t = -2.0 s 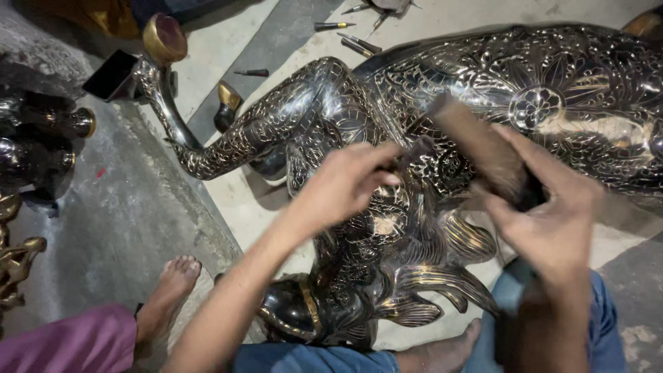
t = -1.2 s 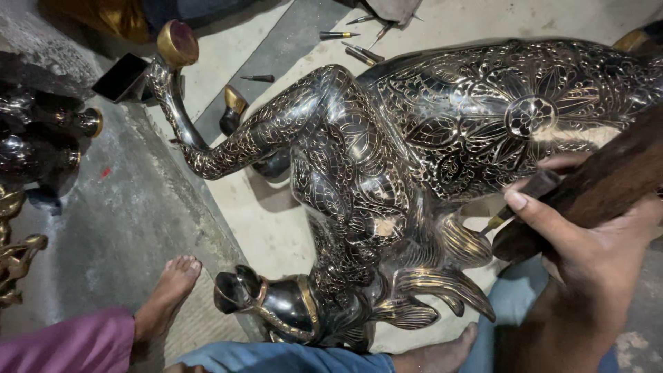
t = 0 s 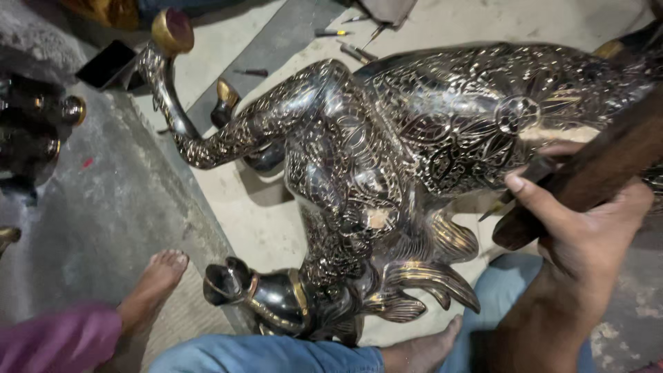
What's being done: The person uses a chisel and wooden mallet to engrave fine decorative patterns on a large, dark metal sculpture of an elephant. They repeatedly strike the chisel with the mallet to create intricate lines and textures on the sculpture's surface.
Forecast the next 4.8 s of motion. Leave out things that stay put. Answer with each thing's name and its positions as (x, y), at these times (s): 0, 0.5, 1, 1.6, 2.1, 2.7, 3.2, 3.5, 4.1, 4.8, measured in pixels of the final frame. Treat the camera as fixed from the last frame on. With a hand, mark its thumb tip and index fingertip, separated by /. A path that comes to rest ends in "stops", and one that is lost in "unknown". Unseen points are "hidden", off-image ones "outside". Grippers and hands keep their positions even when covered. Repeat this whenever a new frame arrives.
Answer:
wooden mallet stick: (590, 171) (541, 181) (575, 210) (600, 114) (484, 128) (457, 145) (503, 116) (515, 115) (516, 120) (474, 136)
small metal engraving chisel: (518, 186) (461, 211) (379, 127) (401, 149) (406, 153) (402, 158) (406, 153) stops
left hand: (191, 359)/(224, 268) (450, 245)/(446, 211) (383, 156)/(373, 142) (392, 175)/(399, 142) (395, 176)/(409, 146) (393, 177)/(404, 148) (396, 173)/(407, 145) (391, 173)/(404, 147) stops
right hand: (515, 176)/(551, 151) (454, 223)/(473, 185) (524, 191)/(588, 167) (520, 155)/(587, 126) (504, 188)/(519, 120) (504, 192)/(492, 135) (504, 185)/(521, 128) (505, 181)/(511, 123) (494, 175)/(513, 133) (490, 171)/(510, 132)

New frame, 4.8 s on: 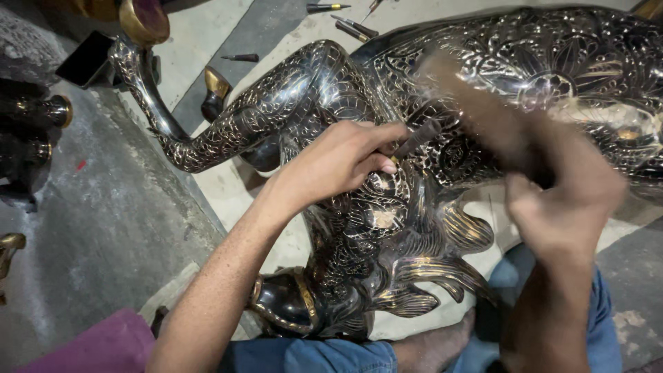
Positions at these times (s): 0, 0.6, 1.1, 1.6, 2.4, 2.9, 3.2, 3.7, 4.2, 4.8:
wooden mallet stick: (489, 119) (468, 124) (472, 123) (468, 124) (467, 127) (504, 99) (488, 121) (462, 132) (530, 133) (519, 98)
left hand: (395, 163)/(410, 133) (395, 164)/(408, 135) (394, 163)/(408, 131) (395, 163)/(406, 136) (395, 163)/(399, 140) (391, 163)/(399, 141) (390, 163)/(397, 143) (390, 163)/(397, 140) (390, 162)/(396, 142) (384, 160)/(389, 141)
right hand: (508, 157)/(532, 113) (513, 171)/(503, 107) (515, 166)/(510, 109) (513, 179)/(507, 108) (502, 170)/(509, 108) (507, 171)/(547, 101) (511, 167)/(529, 97) (508, 176)/(495, 109) (509, 160)/(525, 131) (510, 165)/(532, 123)

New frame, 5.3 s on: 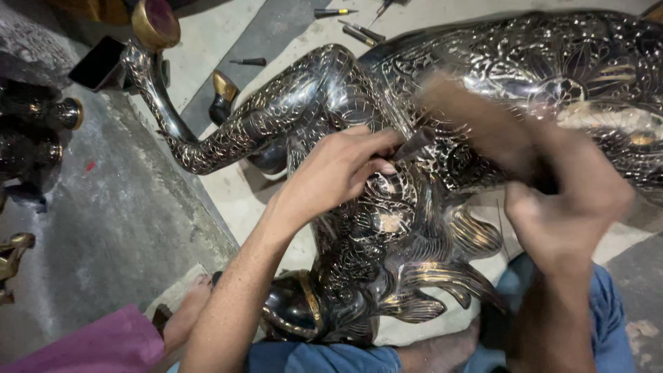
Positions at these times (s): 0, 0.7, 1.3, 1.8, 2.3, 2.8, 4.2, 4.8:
wooden mallet stick: (487, 131) (460, 134) (609, 171) (612, 116) (528, 92) (386, 81) (354, 81) (365, 61)
small metal engraving chisel: (409, 148) (399, 157) (343, 94) (358, 119) (373, 131) (367, 136) stops
left hand: (389, 164)/(398, 143) (378, 168)/(391, 147) (355, 128)/(347, 102) (372, 143)/(360, 119) (382, 151)/(369, 121) (374, 154)/(370, 137) (372, 159)/(369, 136) (370, 165)/(369, 140)
right hand: (516, 172)/(529, 135) (504, 179)/(510, 112) (543, 150)/(620, 127) (509, 129)/(543, 117) (490, 150)/(527, 150) (491, 144)/(463, 55) (446, 103)/(400, 61) (484, 136)/(432, 25)

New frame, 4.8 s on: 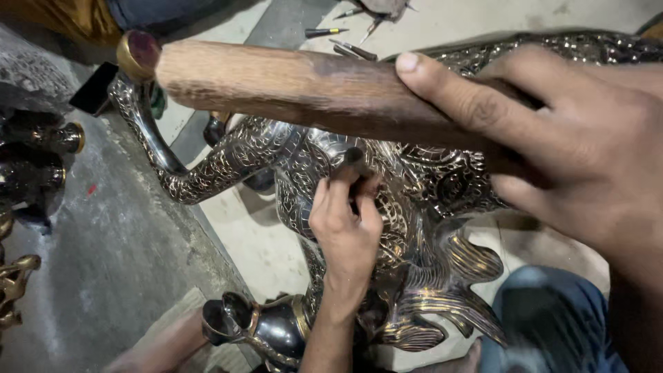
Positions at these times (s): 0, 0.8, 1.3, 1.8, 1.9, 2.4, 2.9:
wooden mallet stick: (342, 95) (349, 142) (322, 75) (356, 132) (351, 91) (353, 145) (342, 85)
small metal engraving chisel: (357, 164) (365, 172) (370, 161) (370, 168) (371, 156) (367, 177) (372, 161)
right hand: (473, 167)/(406, 61) (461, 151)/(402, 113) (479, 149)/(427, 94) (477, 148)/(399, 112) (481, 151)/(417, 62) (475, 173)/(403, 119) (486, 156)/(432, 89)

